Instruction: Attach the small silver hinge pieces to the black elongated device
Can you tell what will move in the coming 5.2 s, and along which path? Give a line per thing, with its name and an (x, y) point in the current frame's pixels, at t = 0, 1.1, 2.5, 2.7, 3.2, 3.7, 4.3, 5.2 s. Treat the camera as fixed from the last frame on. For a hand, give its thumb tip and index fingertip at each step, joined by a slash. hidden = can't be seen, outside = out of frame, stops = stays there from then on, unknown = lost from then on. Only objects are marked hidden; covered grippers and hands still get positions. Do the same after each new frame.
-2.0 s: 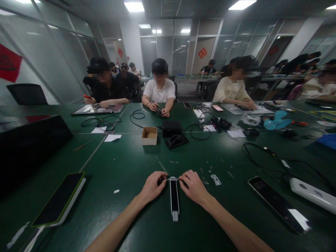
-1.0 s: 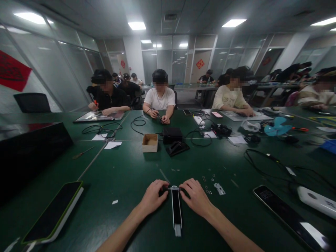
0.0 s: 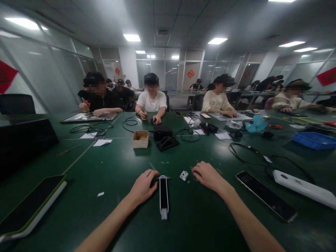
right hand: (195, 172)/(192, 174) (197, 175)/(194, 175) (197, 173)/(194, 171) (197, 173)/(194, 171) (178, 174)/(172, 172) (173, 178)/(168, 177) stops

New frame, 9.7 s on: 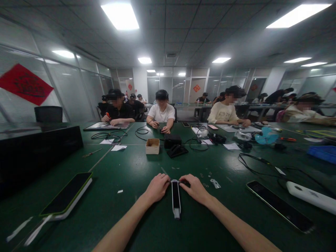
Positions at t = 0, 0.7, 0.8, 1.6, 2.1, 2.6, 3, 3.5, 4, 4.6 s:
right hand: (181, 184)/(179, 182) (181, 184)/(180, 182) (182, 184)/(180, 183) (180, 183)/(179, 182) (182, 184)/(179, 182) (204, 171)/(201, 170) (207, 182)/(207, 183) (205, 182)/(205, 185) (197, 180)/(195, 180) (198, 176)/(195, 176)

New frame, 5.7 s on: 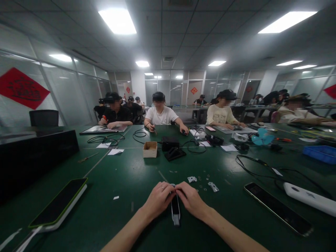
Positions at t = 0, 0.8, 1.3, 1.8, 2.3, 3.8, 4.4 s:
left hand: (174, 192)/(176, 193) (163, 187)/(166, 187) stops
right hand: (178, 190)/(174, 192) (183, 187)/(180, 186) (181, 187)/(178, 187) (181, 186)/(178, 187) (186, 181)/(184, 180) (197, 181)/(197, 184) (181, 187)/(180, 190)

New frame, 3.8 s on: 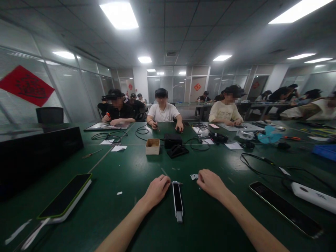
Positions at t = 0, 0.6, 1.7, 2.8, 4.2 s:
right hand: (199, 178)/(200, 181) (184, 184)/(183, 187) (183, 183)/(181, 184) stops

